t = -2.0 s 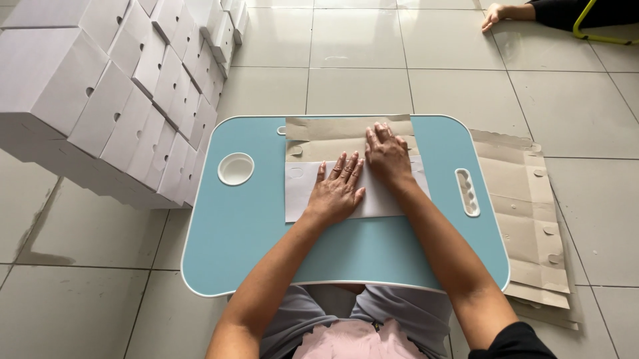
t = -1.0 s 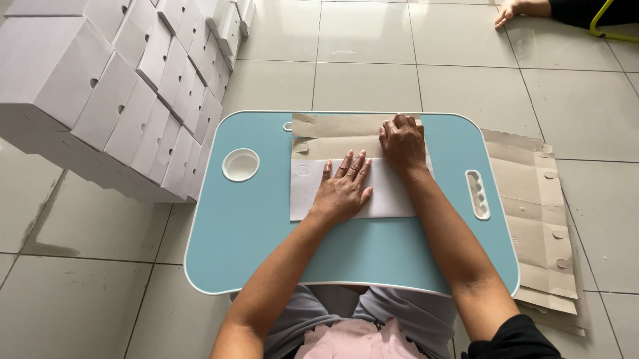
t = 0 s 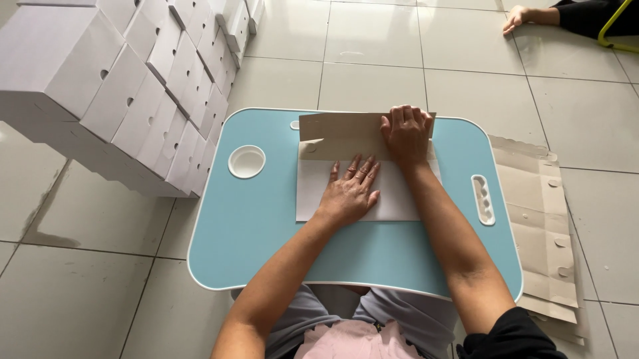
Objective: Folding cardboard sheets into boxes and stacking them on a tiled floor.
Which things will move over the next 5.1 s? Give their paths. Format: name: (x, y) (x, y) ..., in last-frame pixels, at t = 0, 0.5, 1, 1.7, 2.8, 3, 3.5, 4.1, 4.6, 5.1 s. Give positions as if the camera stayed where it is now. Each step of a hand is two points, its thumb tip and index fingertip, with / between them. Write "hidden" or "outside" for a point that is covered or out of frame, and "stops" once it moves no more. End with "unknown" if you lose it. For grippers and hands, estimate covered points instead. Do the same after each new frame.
left hand: (376, 194)/(377, 166) (377, 193)/(376, 165) (376, 174)/(377, 154) (332, 159)/(317, 136) (326, 156)/(316, 134) (367, 164)/(362, 140) (345, 149)/(328, 128) (341, 147)/(324, 125) stops
right hand: (383, 116)/(392, 114) (379, 146)/(388, 148) (377, 151)/(372, 142) (384, 149)/(378, 141) (396, 156)/(411, 139) (397, 155)/(402, 138) (397, 155)/(403, 138) (350, 155)/(349, 138) (344, 154)/(342, 135) (342, 153)/(338, 135)

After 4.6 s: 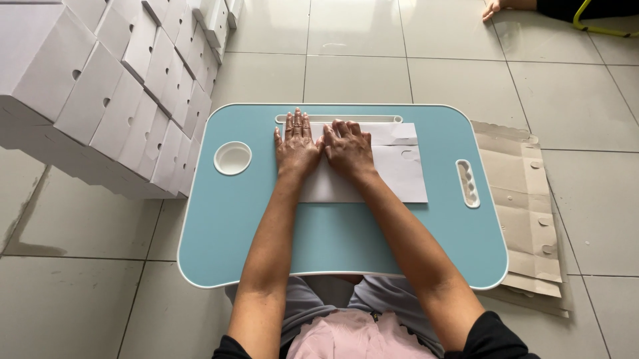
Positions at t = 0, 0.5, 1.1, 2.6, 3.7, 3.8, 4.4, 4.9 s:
left hand: (322, 139)/(305, 115) (321, 139)/(304, 116) (322, 138)/(304, 117) (308, 173)/(305, 146) (316, 170)/(308, 148) (316, 173)/(306, 147) (320, 187)/(314, 141) (310, 205)/(313, 210)
right hand: (327, 145)/(325, 127) (325, 144)/(321, 126) (366, 140)/(364, 127) (311, 170)/(304, 153) (392, 157)/(401, 148) (389, 162)/(399, 141) (384, 172)/(395, 141) (432, 209)/(430, 207)

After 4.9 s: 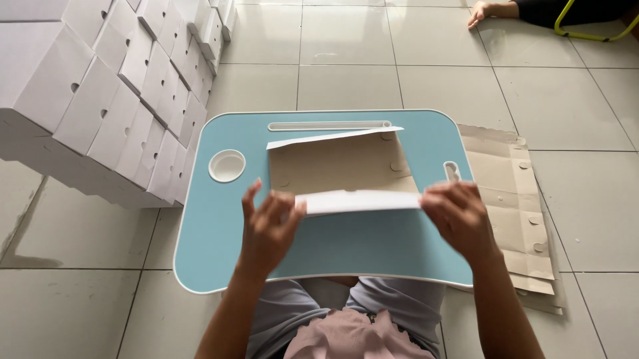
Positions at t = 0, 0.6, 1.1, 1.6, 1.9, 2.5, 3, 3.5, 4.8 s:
white and brown cardboard box blank: (341, 174) (345, 204) (350, 200) (349, 202) (350, 204) (349, 209) (349, 207) (340, 197) (339, 198)
left hand: (302, 206)/(304, 210) (336, 279)/(328, 257) (313, 268)/(300, 235) (300, 275)/(287, 243) (287, 277)/(282, 259) (294, 273)/(289, 251) (318, 290)/(327, 278) (334, 307)/(370, 273) (343, 299)/(377, 266)
right hand: (419, 205)/(417, 203) (380, 277)/(382, 253) (405, 252)/(409, 230) (412, 263)/(421, 234) (430, 271)/(430, 259) (418, 269)/(421, 253) (400, 292)/(390, 277) (387, 286)/(378, 276) (371, 232)/(378, 206)

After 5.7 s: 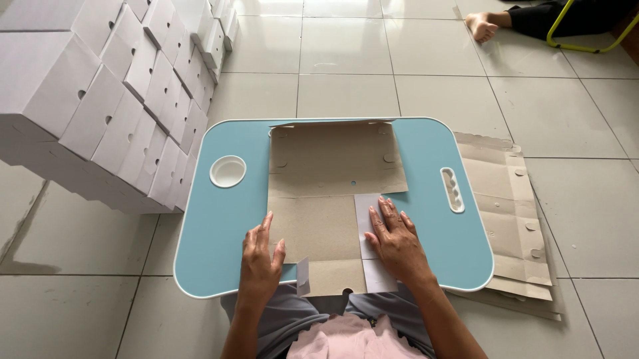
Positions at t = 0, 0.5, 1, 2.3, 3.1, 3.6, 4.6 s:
left hand: (280, 246)/(269, 216) (318, 247)/(309, 217) (372, 267)/(367, 230) (371, 265)/(367, 231) (268, 197)/(259, 176) (302, 183)/(314, 171) (309, 177)/(290, 152)
right hand: (367, 234)/(373, 209) (367, 234)/(373, 209) (374, 233)/(373, 210) (356, 174)/(352, 171) (355, 170)/(351, 168) (354, 170)/(352, 170) (358, 174)/(378, 140)

